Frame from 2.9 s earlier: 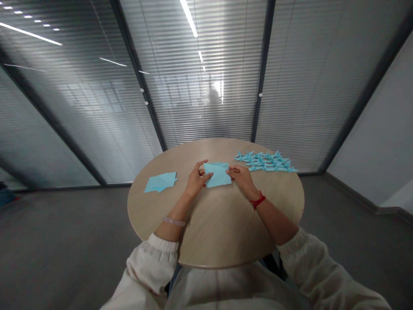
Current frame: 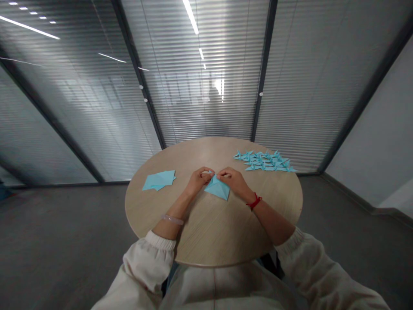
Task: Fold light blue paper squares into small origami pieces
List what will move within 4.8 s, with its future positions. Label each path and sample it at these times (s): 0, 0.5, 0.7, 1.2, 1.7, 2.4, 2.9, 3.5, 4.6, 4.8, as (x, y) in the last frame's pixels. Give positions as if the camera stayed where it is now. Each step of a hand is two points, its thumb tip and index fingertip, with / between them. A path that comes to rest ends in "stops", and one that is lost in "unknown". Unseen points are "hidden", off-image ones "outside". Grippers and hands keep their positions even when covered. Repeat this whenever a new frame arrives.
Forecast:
light blue origami paper: (218, 188) (218, 182) (216, 177) (217, 169) (220, 181) (222, 188) (217, 181) (216, 188) (214, 165) (215, 164)
left hand: (216, 174)/(214, 174) (212, 171)/(210, 170) (208, 168)/(205, 167) (206, 168)/(201, 164) (212, 167)/(217, 177) (221, 179)/(220, 185) (215, 173)/(215, 177) (215, 173)/(215, 174) (205, 167)/(205, 166) (207, 167)/(208, 164)
right hand: (218, 177)/(218, 177) (218, 176)/(218, 174) (219, 175)/(219, 172) (226, 170)/(227, 168) (224, 170)/(221, 168) (221, 173)/(217, 168) (220, 174)/(220, 171) (217, 178)/(214, 177) (223, 171)/(223, 167) (226, 170)/(225, 166)

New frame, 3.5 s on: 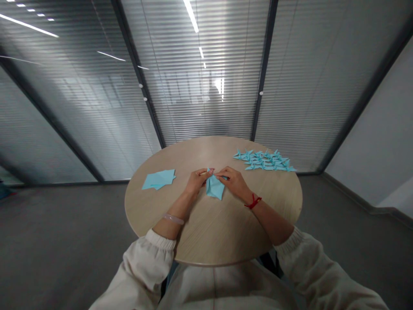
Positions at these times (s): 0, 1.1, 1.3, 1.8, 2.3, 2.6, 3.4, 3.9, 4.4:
light blue origami paper: (216, 187) (214, 165) stops
left hand: (215, 172)/(215, 173) (205, 166)/(205, 165) (207, 167)/(208, 163) (207, 166)/(206, 163) (207, 166)/(207, 164) (205, 166)/(204, 164) (212, 171)/(211, 163) (212, 171)/(210, 164) (208, 166)/(206, 162)
right hand: (217, 177)/(214, 176) (223, 170)/(223, 167) (225, 169)/(225, 166) (227, 168)/(227, 165) (225, 168)/(224, 163) (219, 176)/(218, 164) (225, 168)/(223, 164) (225, 170)/(224, 170) (225, 167)/(223, 165)

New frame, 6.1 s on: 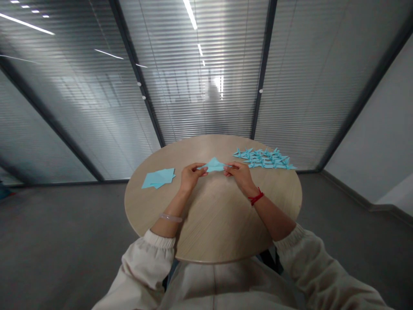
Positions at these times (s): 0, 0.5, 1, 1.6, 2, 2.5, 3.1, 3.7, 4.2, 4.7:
left hand: (209, 168)/(206, 165) (210, 169)/(208, 163) (209, 167)/(209, 164) (208, 166)/(209, 162) (208, 165)/(209, 165) (209, 165)/(210, 165) (210, 167)/(207, 161) (204, 162)/(197, 154) (200, 160)/(197, 154) (203, 161)/(201, 158)

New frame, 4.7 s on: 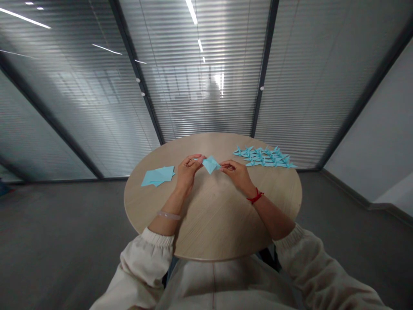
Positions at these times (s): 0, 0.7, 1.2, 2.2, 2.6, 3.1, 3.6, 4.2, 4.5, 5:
light blue origami paper: (210, 164) (207, 161) (206, 162) (213, 169) (217, 152) (213, 163) (217, 164) (213, 163) stops
left hand: (202, 159)/(201, 156) (191, 155)/(194, 153) (192, 155)/(195, 156) (209, 165)/(211, 164) (200, 159)/(207, 164) (205, 161)/(203, 150) (209, 165)/(208, 160) (204, 161)/(204, 158) stops
right hand: (220, 169)/(219, 166) (222, 168)/(221, 171) (223, 166)/(222, 168) (225, 166)/(222, 155) (224, 163)/(223, 167) (222, 166)/(224, 173) (227, 161)/(228, 169) (226, 162)/(225, 158) (223, 166)/(221, 157) (226, 162)/(225, 160)

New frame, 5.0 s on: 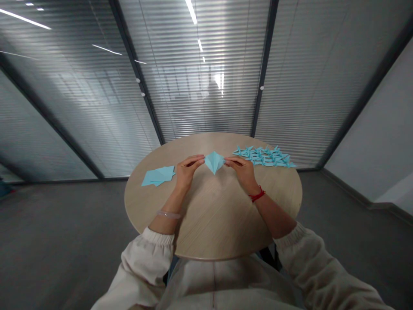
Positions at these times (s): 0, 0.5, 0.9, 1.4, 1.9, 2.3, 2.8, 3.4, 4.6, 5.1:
light blue origami paper: (214, 162) (215, 164) (215, 161) (215, 165) (218, 164) (218, 164) (217, 164) (216, 164) (202, 158) (205, 160)
left hand: (204, 161)/(203, 158) (203, 160)/(202, 159) (203, 160)/(202, 159) (211, 167)/(207, 155) (206, 163)/(201, 151) (205, 161)/(198, 150) (205, 162)/(200, 152) (202, 160)/(202, 157) (187, 153)/(188, 154) (191, 155)/(192, 155)

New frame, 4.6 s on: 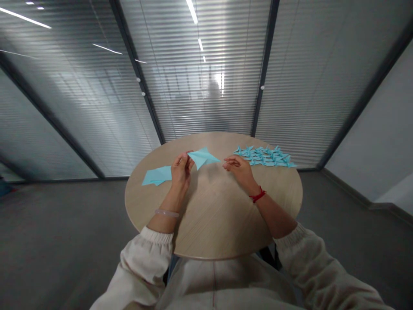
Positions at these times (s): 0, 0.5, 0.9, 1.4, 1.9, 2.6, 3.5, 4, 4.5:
light blue origami paper: (202, 158) (205, 159) (206, 159) (210, 170) (216, 170) (216, 171) (212, 170) (216, 164) (216, 166)
left hand: (187, 152)/(188, 154) (191, 154)/(191, 154) (191, 154)/(192, 154) (199, 158)/(201, 158) (210, 165)/(211, 158) (212, 169)/(214, 161) (205, 160)/(208, 155) (212, 166)/(213, 159) (213, 166)/(214, 162)

